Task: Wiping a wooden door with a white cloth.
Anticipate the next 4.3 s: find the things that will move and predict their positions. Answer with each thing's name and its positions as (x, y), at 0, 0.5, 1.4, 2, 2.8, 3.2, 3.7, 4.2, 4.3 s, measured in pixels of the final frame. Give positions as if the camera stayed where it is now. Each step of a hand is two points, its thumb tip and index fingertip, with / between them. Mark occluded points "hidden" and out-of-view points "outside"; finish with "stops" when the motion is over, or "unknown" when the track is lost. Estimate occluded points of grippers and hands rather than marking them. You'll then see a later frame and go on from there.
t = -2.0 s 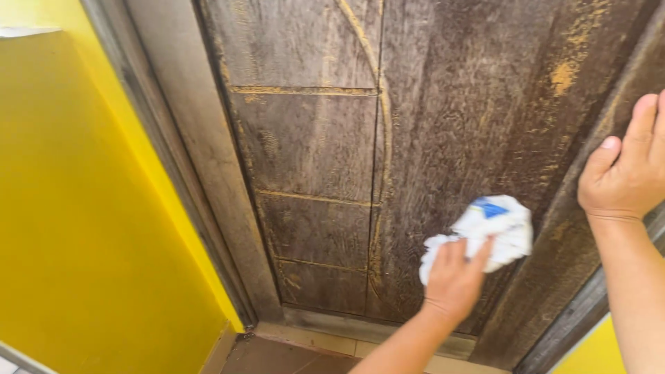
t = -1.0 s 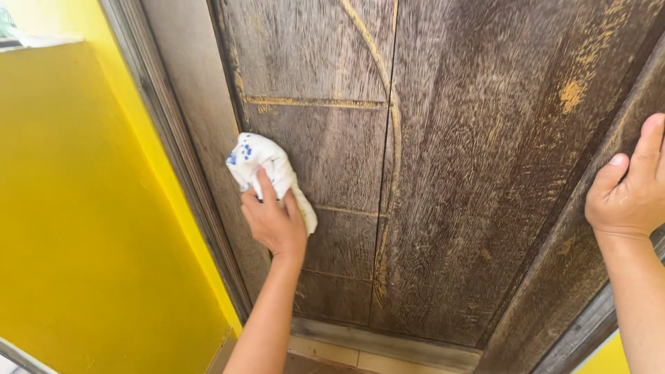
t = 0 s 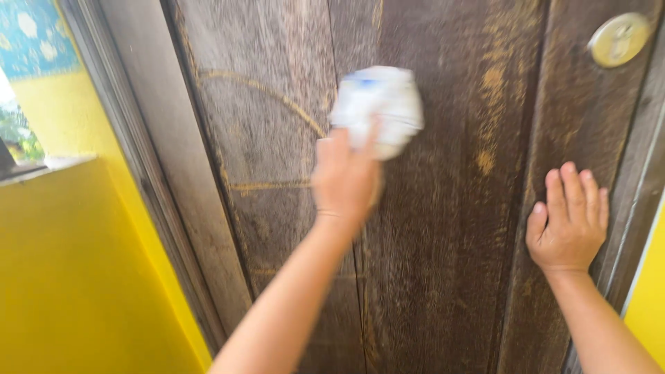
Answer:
white cloth with blue print: (374, 114) (219, 108) (442, 43) (221, 87) (516, 60) (463, 7) (509, 116) (522, 113) (541, 147)
left hand: (365, 155)/(374, 114) (246, 123)/(211, 97) (436, 87)/(450, 36) (242, 90)/(211, 73) (499, 96)/(531, 46) (463, 47)/outside (487, 144)/(519, 103) (520, 156)/(534, 104) (530, 181)/(552, 136)
right hand: (540, 201)/(550, 175) (543, 203)/(556, 173) (552, 211)/(563, 178) (541, 209)/(553, 178) outside outside (602, 2)/outside (578, 6)/outside (575, 8)/outside

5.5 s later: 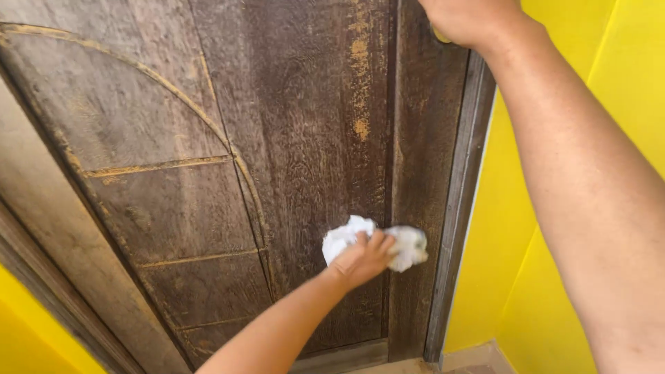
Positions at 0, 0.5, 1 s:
white cloth with blue print: (374, 244) (316, 13) (327, 209)
left hand: (375, 254)/(389, 240) (314, 40)/(351, 2) (323, 215)/(354, 206)

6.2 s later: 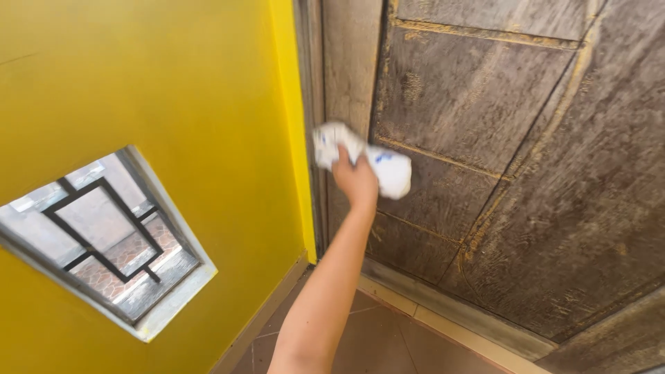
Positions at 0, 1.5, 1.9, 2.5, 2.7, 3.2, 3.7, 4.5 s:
white cloth with blue print: (361, 158) (403, 152) (382, 204) (427, 177) (446, 176) (485, 182) (501, 194) outside
left hand: (361, 153)/(340, 142) (409, 160)/(390, 133) (385, 213)/(369, 191) (433, 183)/(416, 155) (445, 176)/(423, 148) (471, 177)/(481, 152) (478, 180)/(489, 166) (387, 154)/(352, 121)

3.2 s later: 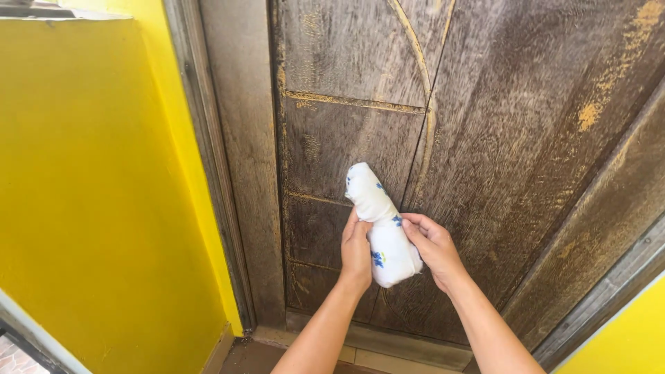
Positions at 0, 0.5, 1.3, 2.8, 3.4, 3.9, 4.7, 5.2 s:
white cloth with blue print: (381, 224) (395, 232) outside (261, 63) outside (253, 118) (273, 143) (315, 223)
left hand: (369, 222)/(372, 199) (375, 224)/(381, 210) (295, 214)/(255, 189) (289, 225)/(257, 192) (283, 234)/(258, 198) (273, 249)/(246, 222) (253, 275)/(247, 245) (258, 266)/(252, 236)
right hand: (405, 221)/(395, 218) (413, 217)/(391, 215) (431, 14)/outside (269, 98)/(245, 79) outside (256, 134)/(259, 134) (278, 162)/(279, 160) (319, 235)/(318, 224)

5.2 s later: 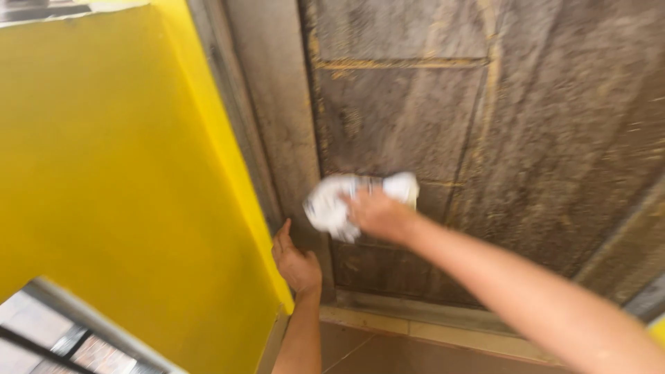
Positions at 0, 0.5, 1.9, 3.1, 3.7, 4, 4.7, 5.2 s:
white cloth with blue print: (351, 204) hidden (524, 215) (627, 206) outside outside outside outside
left hand: (297, 250)/(287, 221) (323, 227)/(303, 203) (360, 218)/(324, 195) (368, 202)/(330, 188) (388, 194)/(357, 172) (390, 201)/(362, 177) (397, 201)/(369, 174) (395, 202)/(368, 175)

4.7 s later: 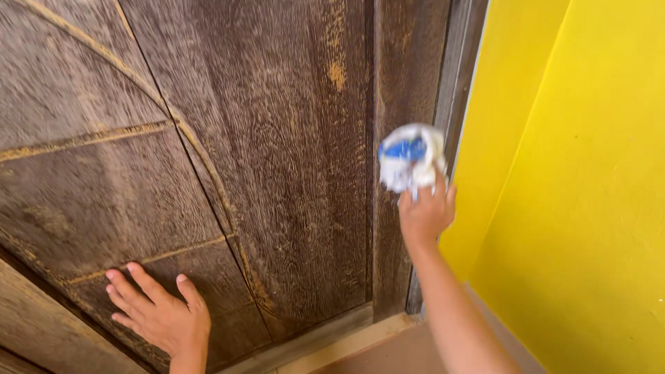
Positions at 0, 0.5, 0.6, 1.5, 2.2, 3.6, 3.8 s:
white cloth with blue print: (412, 160) (408, 84) (401, 65) (386, 292) (375, 320) (324, 190) (277, 115)
left hand: (183, 276)/(129, 264) (178, 280)/(125, 267) (178, 280)/(125, 267) (191, 291)/(145, 271) (192, 310)/(152, 300) (171, 341)/(139, 322) (170, 344)/(138, 326)
right hand: (410, 190)/(418, 171) (412, 131)/(416, 94) (416, 92)/(413, 53) (382, 279)/(399, 283) (370, 307)/(389, 313) (300, 188)/(342, 192) (259, 131)/(292, 102)

